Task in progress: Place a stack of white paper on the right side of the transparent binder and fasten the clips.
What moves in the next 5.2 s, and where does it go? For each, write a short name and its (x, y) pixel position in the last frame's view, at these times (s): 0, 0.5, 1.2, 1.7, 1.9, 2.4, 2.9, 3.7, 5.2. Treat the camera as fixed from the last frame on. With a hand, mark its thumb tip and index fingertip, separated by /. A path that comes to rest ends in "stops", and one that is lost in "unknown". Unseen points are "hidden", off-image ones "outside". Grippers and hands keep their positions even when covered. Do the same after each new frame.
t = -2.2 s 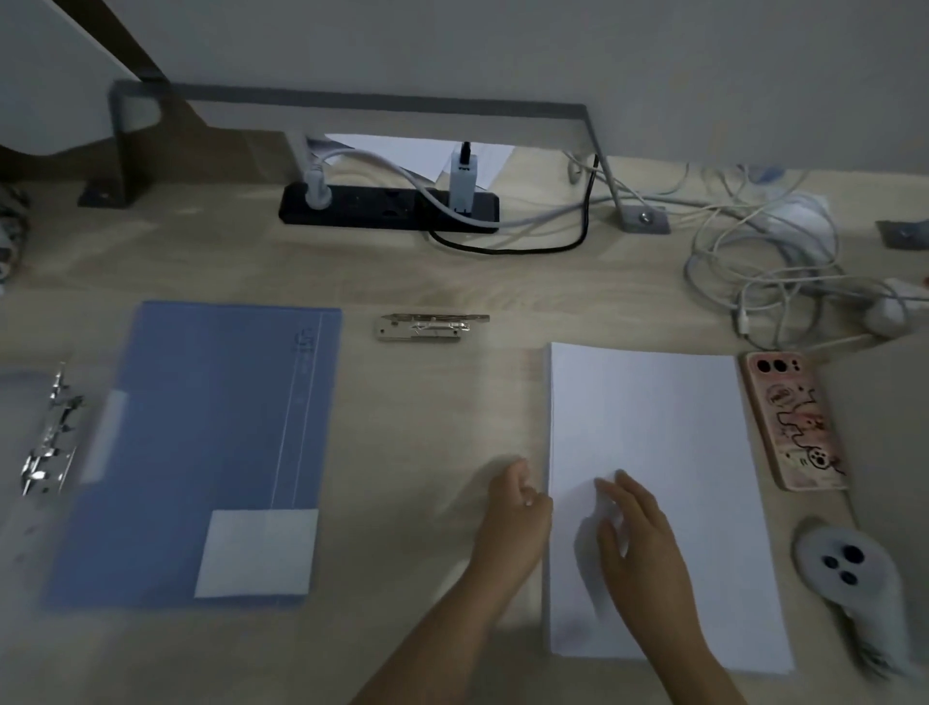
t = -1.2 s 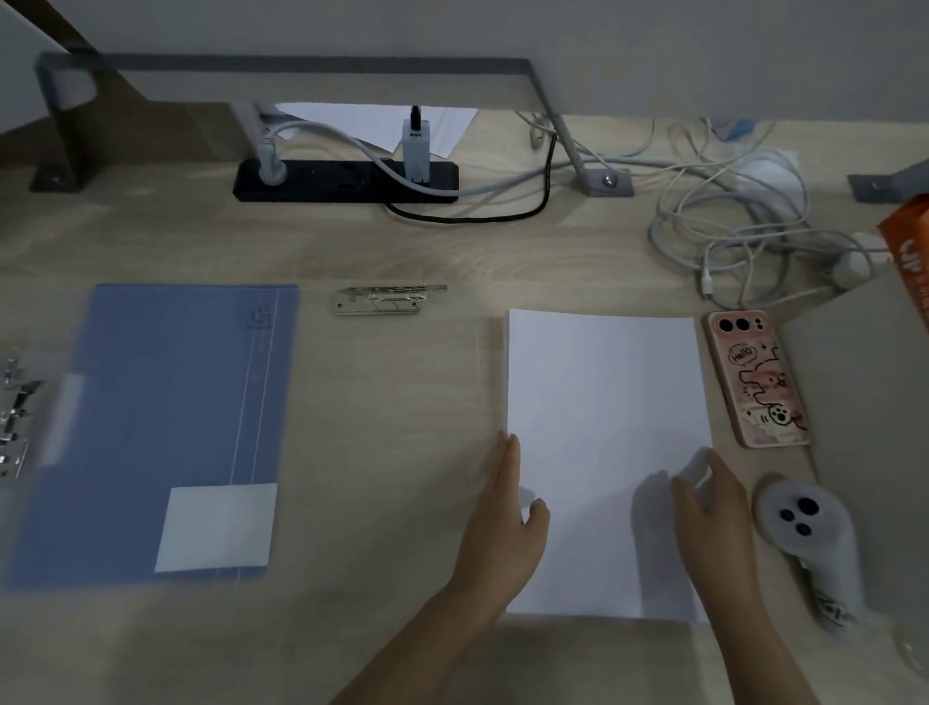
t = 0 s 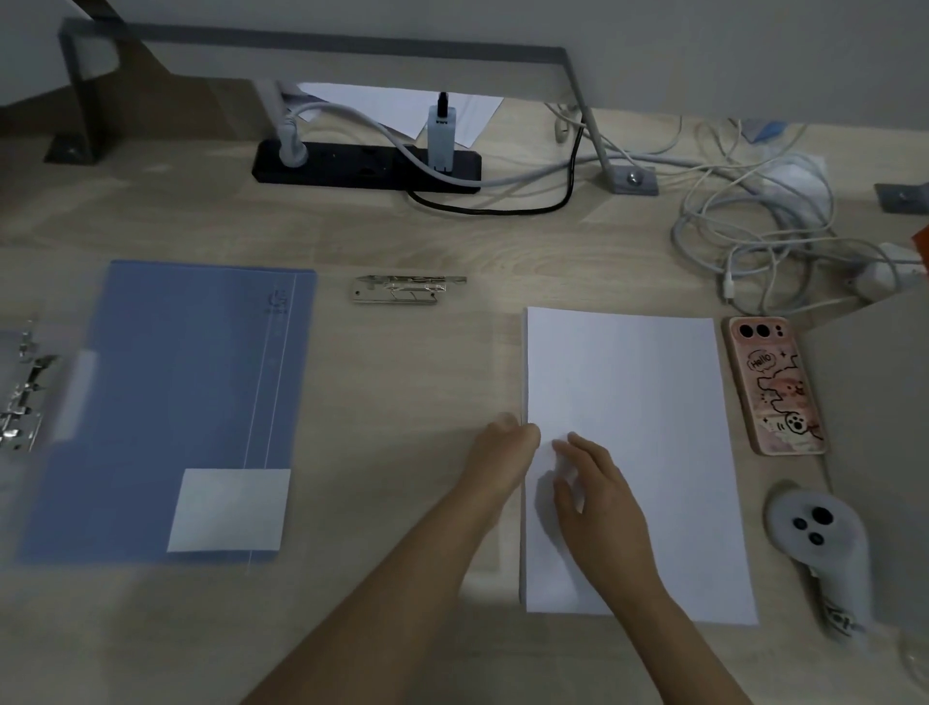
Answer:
thin sheaf of white paper: hidden (653, 462) (649, 461) (648, 460) (648, 460) (638, 462) (453, 442) (389, 436) (373, 426)
thick stack of white paper: (631, 459) (651, 464) (643, 463) (635, 454) stops
left hand: (528, 444)/(537, 446) (541, 470)/(560, 432) (546, 468)/(572, 446) (566, 441)/(583, 432) (566, 443)/(584, 436) (548, 440)/(548, 433) (353, 427)/(342, 400) (305, 420)/(306, 423) (314, 425)/(319, 374)
right hand: (555, 474)/(554, 440) (560, 453)/(569, 426) (578, 450)/(572, 439) (580, 445)/(563, 438) (580, 446)/(563, 439) (607, 435)/(594, 419) (562, 425)/(546, 431) (481, 410)/(471, 413) (462, 411)/(489, 405)

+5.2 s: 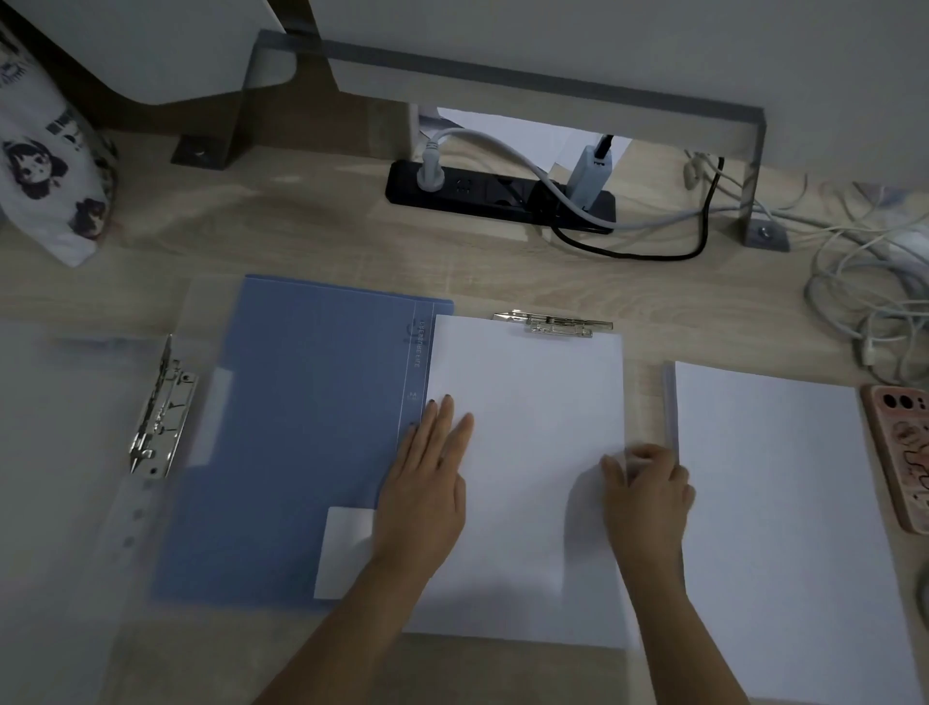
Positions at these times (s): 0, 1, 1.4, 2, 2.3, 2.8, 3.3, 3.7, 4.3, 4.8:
thin sheaf of white paper: hidden hidden hidden hidden hidden hidden (847, 541) (852, 541) (828, 535) (808, 538)
thick stack of white paper: (791, 526) (791, 526) (791, 526) (791, 526) (791, 526) (791, 526) (812, 533) (810, 534) (763, 514) (763, 514)
left hand: (452, 464)/(460, 410) (486, 470)/(463, 415) (487, 473)/(466, 417) (481, 466)/(463, 411) (572, 479)/(558, 435) (692, 505)/(700, 511) (742, 523)/(740, 498) (760, 533)/(744, 487) (717, 513)/(706, 468) (727, 508)/(693, 479)
right hand: (609, 462)/(632, 457) (548, 348)/(519, 289) (535, 361)/(504, 304) (597, 387)/(587, 349) (754, 503)/(742, 472) (749, 529)/(737, 498) (763, 527)/(741, 492) (771, 521)/(766, 493) (762, 519)/(740, 499) (768, 518)/(751, 492)

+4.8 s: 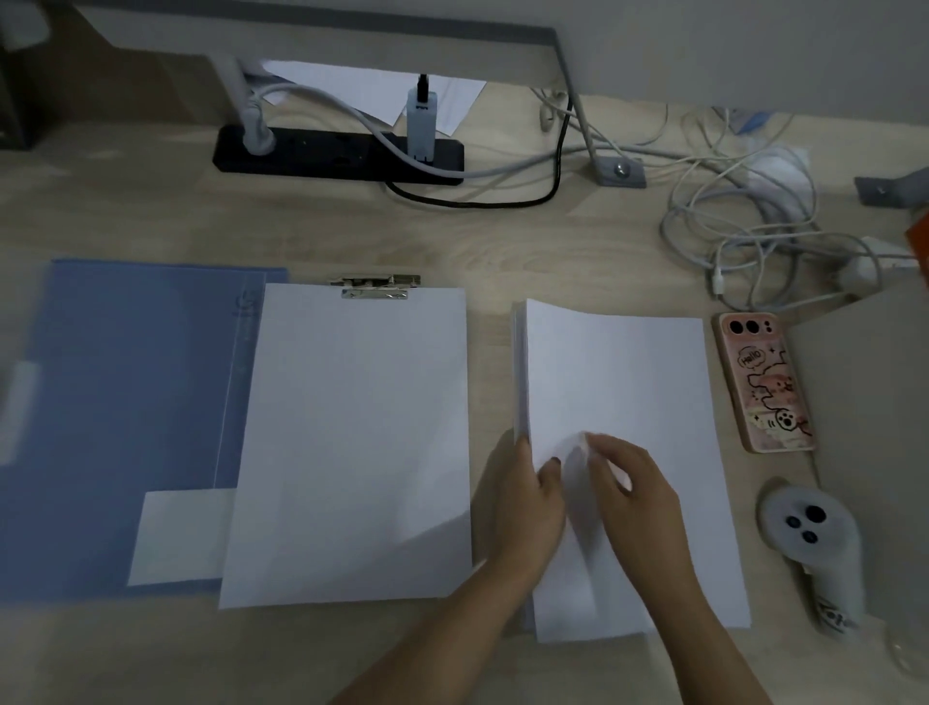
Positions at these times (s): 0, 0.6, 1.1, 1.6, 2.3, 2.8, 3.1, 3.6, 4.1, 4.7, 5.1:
transparent binder with metal clips: (239, 433) (239, 433) (239, 433) (239, 433) (215, 420) (178, 425) (150, 429) (147, 428) (171, 428) (24, 465) (25, 523)
thin sheaf of white paper: (631, 468) (242, 423) (50, 447) (38, 435) (39, 437) (39, 439) (45, 440) (49, 434) (47, 442) outside outside
left hand: (556, 448)/(536, 424) (162, 404)/(175, 370) outside outside outside outside outside outside outside outside outside
right hand: (592, 454)/(586, 431) (351, 470)/(358, 438) (161, 475)/(157, 448) (141, 458)/(135, 441) (144, 467)/(137, 447) (147, 468)/(138, 450) (155, 469)/(145, 454) (156, 469)/(152, 450) (156, 470)/(152, 453) (137, 480)/(170, 418) (50, 428)/(78, 410)

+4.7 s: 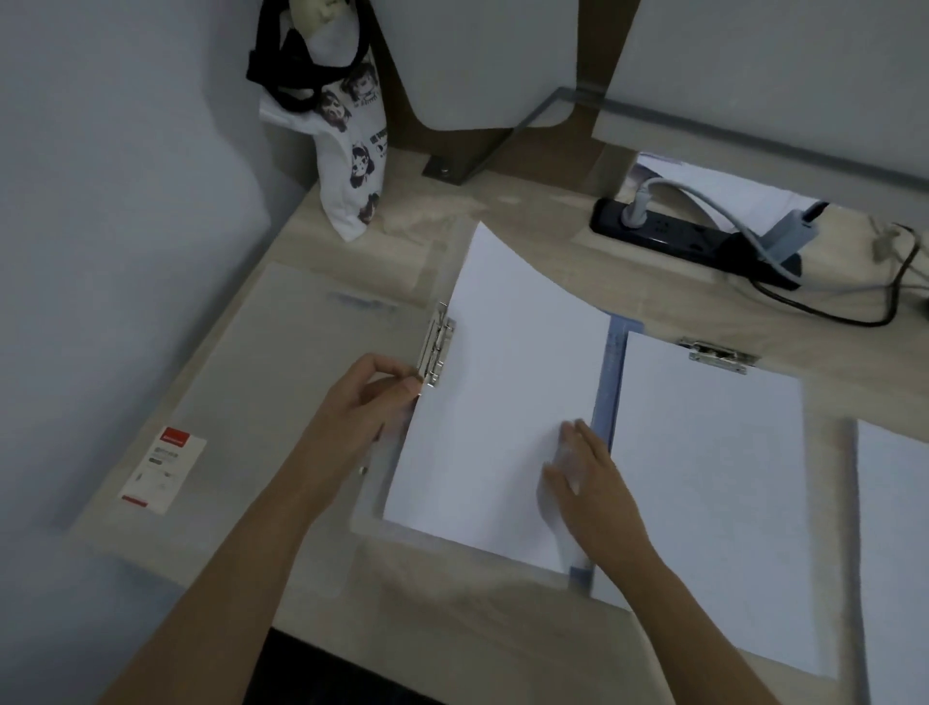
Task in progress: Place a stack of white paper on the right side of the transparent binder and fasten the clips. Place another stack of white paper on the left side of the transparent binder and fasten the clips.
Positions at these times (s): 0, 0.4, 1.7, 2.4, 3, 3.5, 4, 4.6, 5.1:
transparent binder with metal clips: (598, 433) (696, 485) (574, 438) (533, 417) (533, 417) (529, 421) (526, 425) (432, 397) (427, 394)
transparent binder with metal clips: (254, 429) (254, 429) (254, 429) (285, 442) (250, 382) (567, 395) (777, 538) (665, 489) (648, 486)
thin sheaf of white paper: (711, 491) (711, 491) (569, 443) (534, 420) (534, 420) (532, 424) (531, 429) (448, 401) (441, 401)
thin sheaf of white paper: (505, 407) (740, 455) (578, 431) (535, 412) (535, 412) (534, 419) (533, 426) (444, 397) (422, 392)
blue plastic folder: (610, 385) (610, 385) (610, 385) (610, 385) (610, 385) (525, 384) (447, 384) (447, 403) hidden
left hand: (417, 378)/(418, 383) (684, 407)/(705, 404) (503, 415)/(469, 413) (274, 394)/(182, 377) (81, 297)/(81, 360) (442, 342)/(481, 382) (663, 490)/(615, 440) (549, 457)/(508, 395) (648, 483)/(607, 418)
right hand: (547, 461)/(563, 418) (796, 430)/(703, 412) (645, 484)/(654, 464) (417, 435)/(401, 418) (377, 415)/(382, 393) (698, 441)/(678, 430) outside (806, 547)/(800, 529) (755, 543)/(780, 527)

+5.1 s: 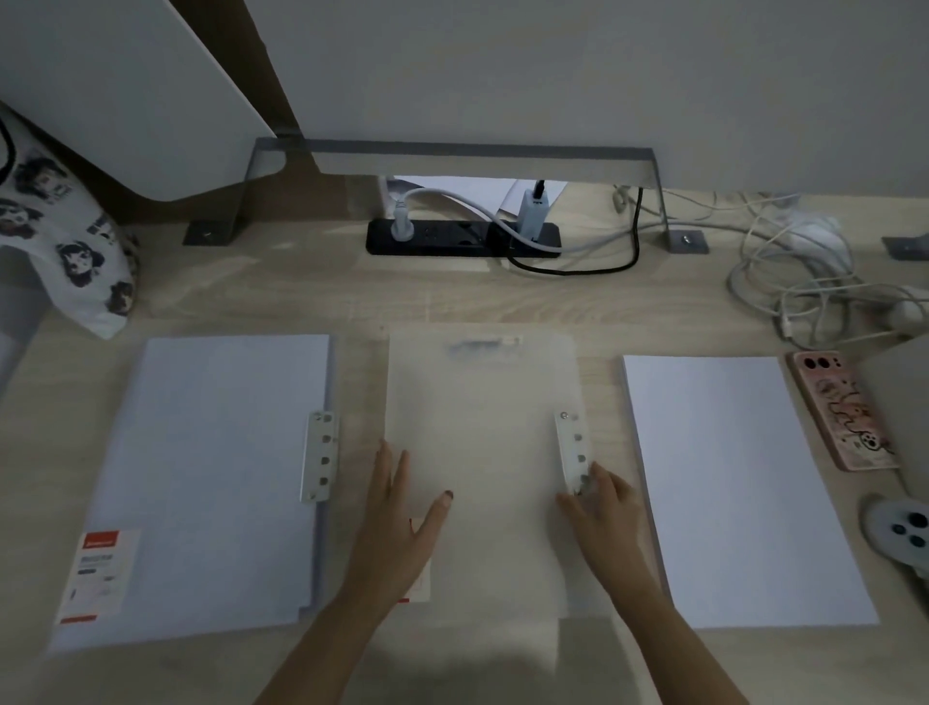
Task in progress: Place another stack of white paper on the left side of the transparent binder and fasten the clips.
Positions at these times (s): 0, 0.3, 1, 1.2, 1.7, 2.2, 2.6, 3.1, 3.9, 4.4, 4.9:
transparent binder with metal clips: (491, 472) (496, 472) (324, 508) (364, 476) (381, 483) (361, 483) (391, 475) (388, 459) stops
left hand: (443, 485)/(401, 436) (445, 455)/(422, 427) (165, 437)/(207, 400) (128, 469)/(154, 463) (154, 509)/(175, 498) (141, 414)/(168, 440) (177, 377)/(184, 414) (388, 377)/(385, 343) (442, 378)/(424, 340) (442, 375)/(427, 343) (437, 379)/(423, 350)
right hand: (556, 500)/(582, 474) (608, 455)/(595, 417) (317, 477)/(321, 430) (383, 505)/(403, 429) (378, 509)/(399, 429) (376, 505)/(401, 426) (379, 503)/(406, 425) (460, 436)/(461, 402) (468, 341)/(467, 321) (480, 344)/(473, 314) (557, 321)/(560, 314)

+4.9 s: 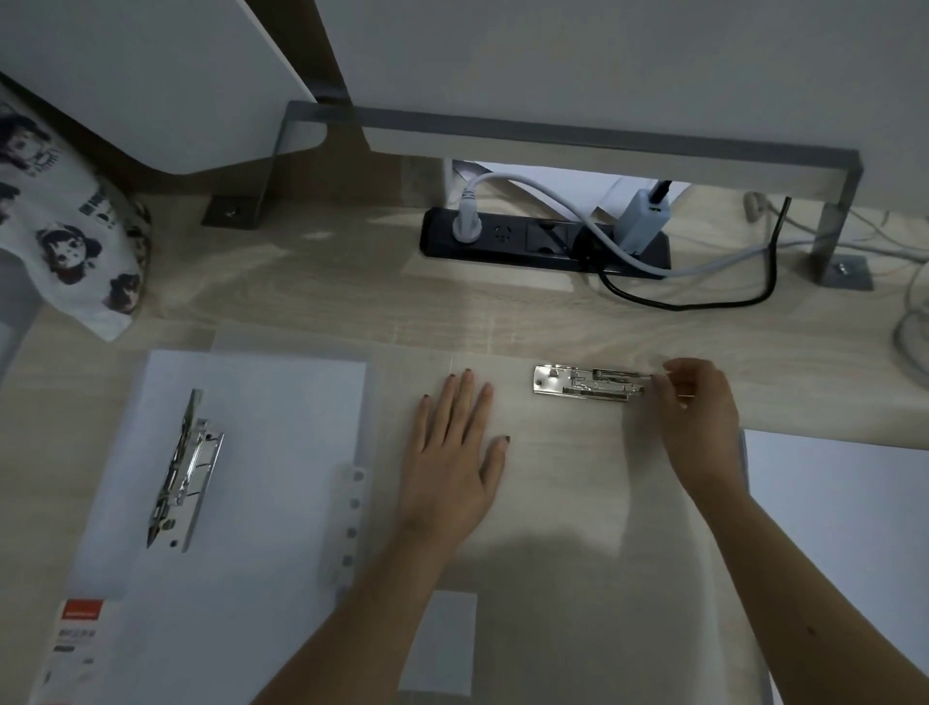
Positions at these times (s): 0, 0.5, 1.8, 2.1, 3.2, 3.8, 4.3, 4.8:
thick stack of white paper: (849, 560) (849, 560) (851, 606) (880, 615) (848, 604) (841, 602) (849, 603) (849, 605)
left hand: (495, 433)/(478, 388) (497, 438)/(476, 393) (798, 611)/(801, 597) (852, 641)/(861, 596) (800, 628)/(777, 550) (798, 595)/(783, 580) (828, 629)/(772, 550) (813, 631)/(789, 564)
right hand: (660, 375)/(664, 363) (723, 520)/(715, 485) (834, 609)/(812, 579) (858, 623)/(835, 595) (849, 611)/(824, 582) (856, 611)/(817, 586) (846, 613)/(811, 583) (846, 615)/(816, 591)

